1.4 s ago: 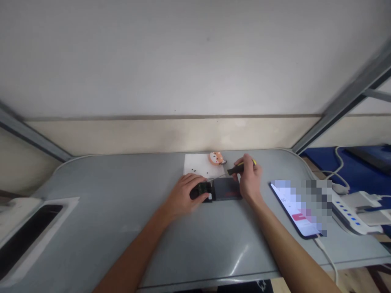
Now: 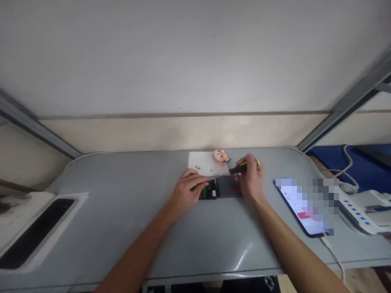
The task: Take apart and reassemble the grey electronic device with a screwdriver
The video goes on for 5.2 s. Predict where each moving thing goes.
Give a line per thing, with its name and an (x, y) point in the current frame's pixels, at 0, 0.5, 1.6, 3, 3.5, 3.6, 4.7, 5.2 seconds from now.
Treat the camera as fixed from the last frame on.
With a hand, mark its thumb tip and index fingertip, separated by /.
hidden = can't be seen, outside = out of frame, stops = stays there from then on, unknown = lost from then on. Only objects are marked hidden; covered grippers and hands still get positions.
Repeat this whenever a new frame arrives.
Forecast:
black and yellow screwdriver: (237, 169) (233, 172) (231, 176) (232, 172) (218, 170) (219, 169) (233, 160) (227, 161)
left hand: (208, 182)/(212, 181) (212, 194)/(212, 171) (209, 191)/(210, 188) stops
right hand: (248, 153)/(238, 165) (240, 156)/(234, 169) (232, 163)/(230, 176) (223, 164)/(229, 177) (207, 166)/(219, 175) (208, 166)/(218, 176) (230, 152)/(228, 159) (234, 147)/(220, 154)

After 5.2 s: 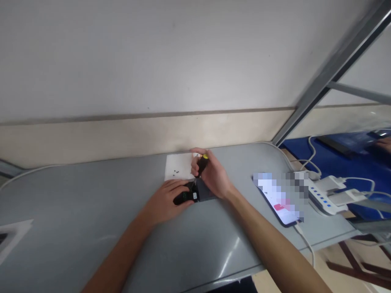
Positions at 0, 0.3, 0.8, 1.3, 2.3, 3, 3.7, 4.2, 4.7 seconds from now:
black and yellow screwdriver: (202, 165) (205, 163) (204, 163) (206, 162) (197, 167) (194, 171) (190, 174) (187, 175) (174, 168)
left hand: (191, 200)/(192, 194) (190, 201)/(192, 194) (175, 185)/(179, 185) (173, 183)/(176, 185) (175, 185)/(177, 187) (175, 185)/(177, 187) (168, 188)/(176, 190) (170, 189)/(178, 191) (170, 186)/(175, 188)
right hand: (208, 150)/(195, 157) (202, 156)/(200, 160) (206, 152)/(207, 155) (209, 153)/(211, 155) (205, 154)/(202, 158) (201, 160)/(199, 161) (194, 165)/(194, 165) (188, 168)/(190, 168) (165, 164)/(167, 167)

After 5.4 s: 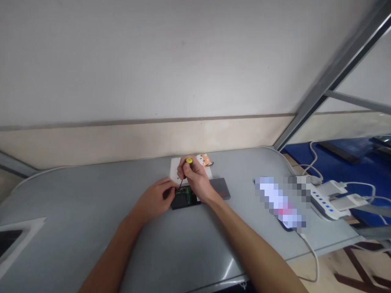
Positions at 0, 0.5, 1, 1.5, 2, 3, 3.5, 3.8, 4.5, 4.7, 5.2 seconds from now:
right hand: (184, 163)/(182, 168) (182, 166)/(181, 170) (180, 167)/(178, 171) (191, 157)/(179, 159) (190, 158)/(185, 164) (185, 164)/(186, 168) (184, 164)/(189, 168) (188, 159)/(181, 166) (195, 156)/(186, 161) (186, 162)/(188, 168) (184, 164)/(190, 167)

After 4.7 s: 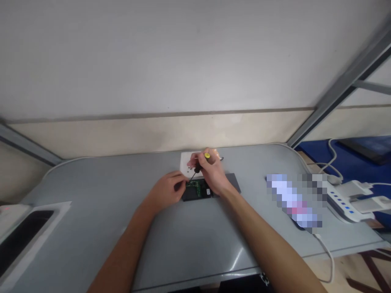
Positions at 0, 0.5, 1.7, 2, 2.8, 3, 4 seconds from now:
black and yellow screwdriver: (199, 167) (200, 168) (232, 183) (232, 179) (216, 177) (224, 159) (218, 164)
grey device base with circuit board: (197, 190) (197, 190) (200, 189) (201, 191) (203, 197) (204, 195) (201, 189)
grey device cover: (232, 181) (232, 181) (222, 186) (221, 184) (205, 190) (207, 188) (201, 181)
left hand: (184, 182)/(190, 184) (184, 182)/(191, 185) (194, 202)/(198, 180) (192, 202)/(199, 181) (197, 205)/(201, 178) (199, 201)/(202, 182) (193, 190)/(194, 185)
right hand: (198, 154)/(199, 161) (196, 156)/(202, 160) (229, 194)/(218, 179) (226, 191)/(215, 177) (207, 179)/(201, 171) (245, 145)/(224, 154) (229, 154)/(218, 163)

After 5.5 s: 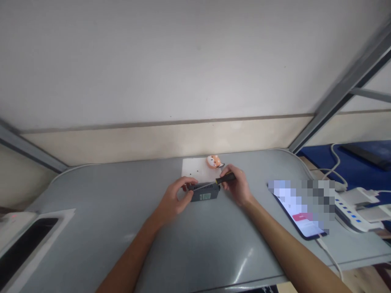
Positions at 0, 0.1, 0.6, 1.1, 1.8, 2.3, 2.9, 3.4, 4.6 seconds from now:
black and yellow screwdriver: (221, 179) (223, 174) (217, 171) (230, 171) (236, 175) (238, 174) (211, 174) (214, 175) (213, 177)
left hand: (192, 190)/(197, 185) (191, 189)/(195, 185) (182, 179)/(186, 182) (196, 193)/(199, 189) (203, 192)/(207, 191) (203, 192)/(210, 190) (174, 175)/(179, 172) (183, 180)/(186, 174) (185, 180)/(188, 184)
right hand: (229, 164)/(222, 177) (232, 161)/(224, 172) (223, 163)/(216, 171) (240, 160)/(234, 169) (243, 162)/(238, 172) (244, 162)/(238, 173) (215, 167)/(209, 174) (222, 165)/(213, 174) (222, 164)/(212, 177)

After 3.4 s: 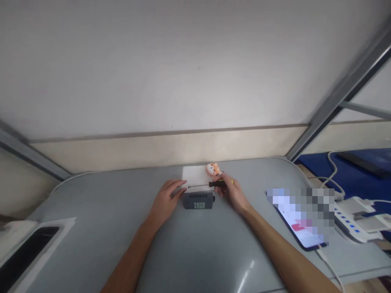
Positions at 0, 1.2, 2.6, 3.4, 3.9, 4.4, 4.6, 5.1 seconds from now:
black and yellow screwdriver: (213, 184) (213, 186) (212, 187) (211, 186) (225, 175) (243, 174) (249, 174) (257, 183)
grey device base with circuit board: (199, 203) (199, 203) (199, 203) (199, 203) (199, 204) (211, 210) (211, 209) (209, 200)
grey device cover: (199, 195) (199, 195) (199, 195) (199, 195) (199, 196) (212, 221) (213, 221) (213, 208)
left hand: (184, 188)/(186, 182) (185, 189)/(188, 192) (183, 185)/(183, 194) (186, 186)/(187, 193) (190, 201)/(190, 194) (201, 198)/(202, 201) (206, 223)/(206, 195) (202, 204)/(205, 201)
right hand: (222, 173)/(213, 183) (221, 173)/(212, 185) (222, 174)/(212, 186) (220, 175)/(211, 186) (237, 165)/(227, 174) (256, 160)/(247, 172) (261, 159)/(252, 172) (267, 160)/(261, 178)

